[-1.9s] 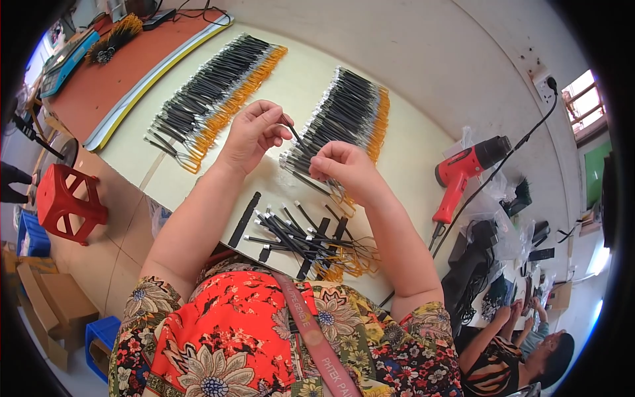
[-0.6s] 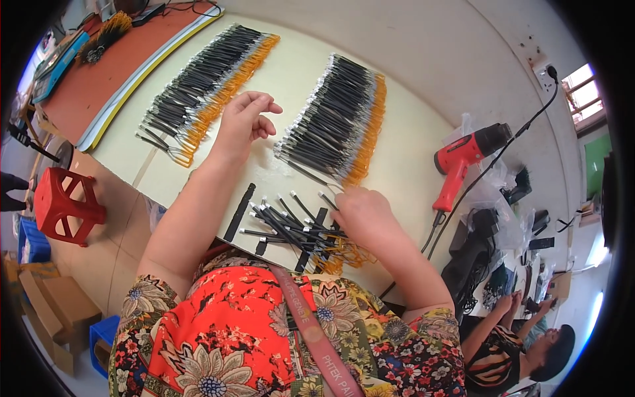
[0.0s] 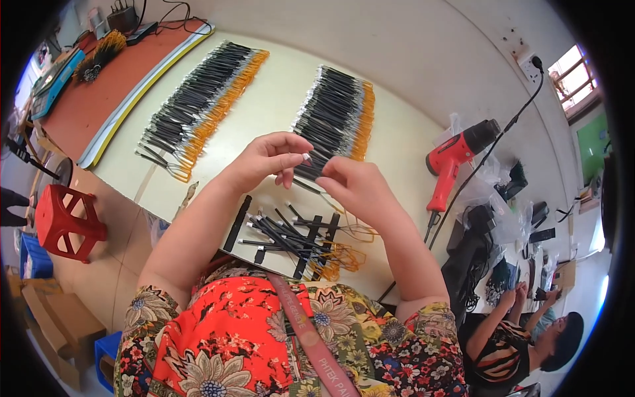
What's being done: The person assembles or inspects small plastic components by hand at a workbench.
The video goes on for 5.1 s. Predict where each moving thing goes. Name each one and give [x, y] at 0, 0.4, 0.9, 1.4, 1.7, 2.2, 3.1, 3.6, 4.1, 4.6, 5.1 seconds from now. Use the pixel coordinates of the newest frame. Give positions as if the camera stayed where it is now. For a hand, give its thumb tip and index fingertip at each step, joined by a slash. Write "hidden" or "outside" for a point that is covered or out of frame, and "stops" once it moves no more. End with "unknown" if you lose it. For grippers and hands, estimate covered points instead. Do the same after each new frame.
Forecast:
black-sleeved wire with orange loop: [319, 167] [301, 162] [303, 173] [272, 161] [283, 152] [288, 146] [293, 152] [297, 151] [307, 154] [308, 178] [307, 182]
black-sleeved wire with orange loop: hidden [314, 213] [314, 220] [352, 216] [331, 224] hidden hidden hidden hidden hidden hidden
left hand: [300, 155]/[308, 148] [279, 127]/[283, 126] [278, 128]/[281, 129] [258, 115]/[260, 115] [260, 114]/[263, 113] [260, 115]/[263, 115] [271, 121]/[271, 123] [269, 118]/[267, 122] [273, 121]/[268, 127] [231, 146]/[234, 149] [256, 175]/[260, 171]
right hand: [323, 182]/[331, 179] [311, 194]/[310, 191] [331, 230]/[331, 220] [380, 230]/[379, 227] [370, 222]/[372, 217] [301, 180]/[304, 172] [304, 170]/[306, 170] [310, 169]/[315, 164] [315, 168]/[320, 166] [323, 189]/[327, 184] [321, 213]/[326, 211]

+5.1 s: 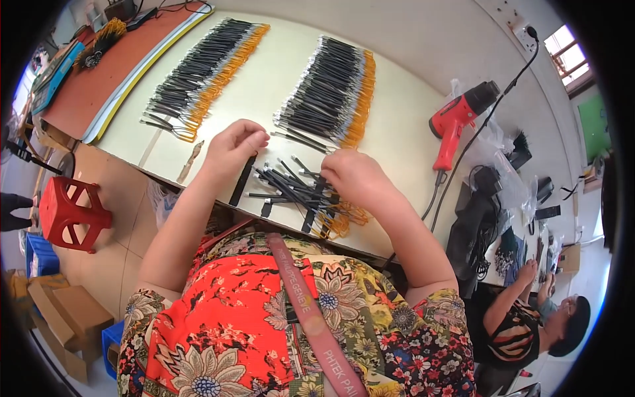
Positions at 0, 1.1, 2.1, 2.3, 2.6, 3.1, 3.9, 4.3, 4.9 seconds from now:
black-sleeved wire with orange loop: [317, 178] [293, 140] [294, 131] [297, 131] [301, 132] [301, 133] [312, 137] hidden hidden
black-sleeved wire with orange loop: hidden hidden hidden hidden hidden hidden [314, 172] [321, 151] [309, 131]
left hand: [262, 133]/[265, 131] [263, 105]/[273, 100] [259, 102]/[268, 105] [262, 103]/[267, 107] [264, 108]/[263, 116] [262, 106]/[257, 120] [248, 111]/[252, 118] [265, 122]/[268, 124] [299, 110]/[301, 105]
right hand: [328, 172]/[334, 171] [313, 152]/[305, 164] [309, 145]/[311, 144] [310, 146]/[314, 141] [314, 144]/[320, 139] [317, 143]/[321, 137] [318, 162]/[328, 160] [327, 159]/[331, 158] [317, 139]/[316, 130]

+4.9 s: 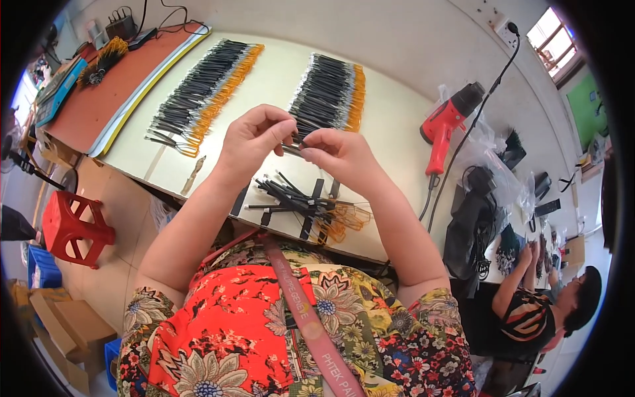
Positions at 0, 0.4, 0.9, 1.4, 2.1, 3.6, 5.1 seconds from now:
black-sleeved wire with orange loop: [301, 145] [283, 150] [282, 146] [285, 148] [294, 146] hidden hidden
black-sleeved wire with orange loop: hidden hidden hidden hidden hidden [330, 205] [284, 150]
left hand: [290, 125]/[292, 121] [252, 108]/[257, 110] [248, 112]/[251, 113] [255, 115]/[254, 122] [249, 122]/[254, 129] [249, 134]/[254, 137] [254, 118]/[255, 110]
right hand: [309, 152]/[308, 144] [292, 177]/[287, 173] [299, 174]/[294, 168] [301, 163]/[305, 158] [310, 158]/[314, 156] [334, 197]/[334, 195] [296, 164]/[293, 173]

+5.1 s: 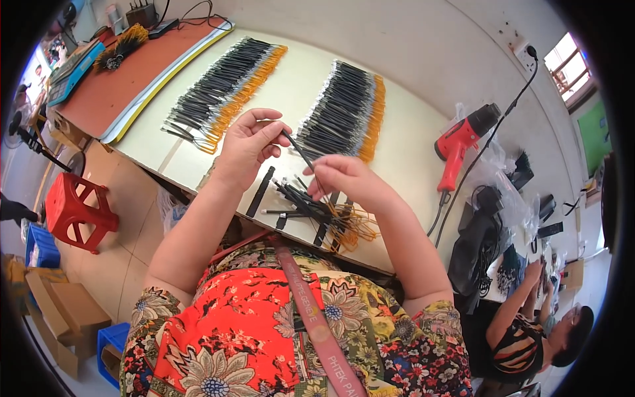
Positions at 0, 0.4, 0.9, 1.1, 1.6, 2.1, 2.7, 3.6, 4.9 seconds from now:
black-sleeved wire with orange loop: [304, 157] [309, 155] [315, 155] [316, 155] [328, 157] hidden hidden hidden hidden
black-sleeved wire with orange loop: hidden hidden hidden hidden hidden [312, 193] [329, 161] [312, 158] [329, 158]
left hand: [276, 122]/[277, 114] [276, 124]/[276, 124] [275, 126]/[276, 130] [275, 126]/[278, 129] [257, 127]/[263, 129] [274, 138]/[278, 140] [308, 148]/[313, 142] [279, 120]/[283, 121] [264, 126]/[267, 129]
right hand: [315, 172]/[310, 180] [320, 169]/[324, 167] [324, 168]/[328, 165] [326, 167]/[330, 164] [342, 154]/[346, 155] [317, 194]/[324, 191] [339, 165]/[340, 158] [324, 176]/[323, 186] [343, 157]/[347, 154]

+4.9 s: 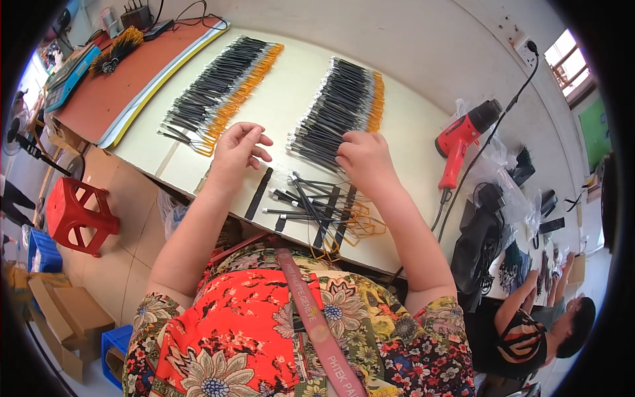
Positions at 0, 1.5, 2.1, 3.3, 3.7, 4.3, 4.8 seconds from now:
black-sleeved wire with orange loop: hidden [333, 181] [302, 152] [307, 157] [314, 150] [329, 151] hidden
left hand: [259, 128]/[263, 130] [296, 186]/[301, 157] [268, 115]/[276, 111] [271, 126]/[274, 127] [264, 124]/[272, 125] [255, 135]/[261, 136] [269, 143]/[273, 144]
right hand: [341, 157]/[345, 154] [346, 190]/[346, 185] [318, 171]/[309, 183] [318, 171]/[321, 169] [330, 164]/[333, 161] [346, 143]/[350, 140] [330, 187]/[333, 186]

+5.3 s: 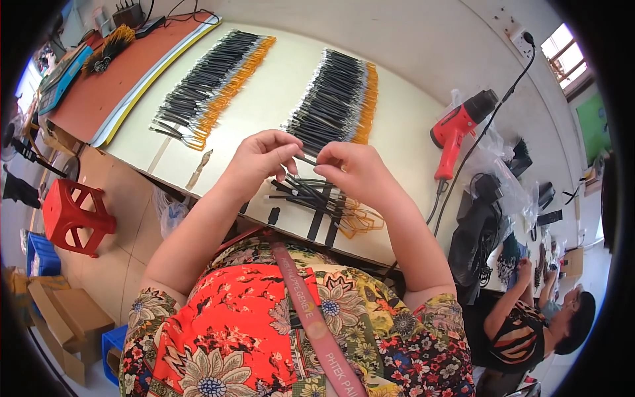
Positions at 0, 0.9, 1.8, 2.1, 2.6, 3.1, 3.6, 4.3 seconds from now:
black-sleeved wire with orange loop: [312, 162] [293, 152] [314, 153] [314, 157] stops
black-sleeved wire with orange loop: hidden hidden hidden hidden [312, 177] [307, 158] [304, 158] [301, 160]
left hand: [295, 147]/[299, 144] [266, 123]/[266, 120] [244, 126]/[249, 125] [246, 134]/[251, 132] [264, 143]/[268, 141] [277, 138]/[280, 137] [265, 128]/[268, 127] [267, 132]/[269, 135]
right hand: [320, 169]/[323, 163] [303, 165]/[303, 168] [330, 158]/[334, 155] [331, 150]/[336, 149] [324, 181]/[328, 179] [318, 178]/[313, 177] [317, 181]/[322, 183] [314, 169]/[316, 170]

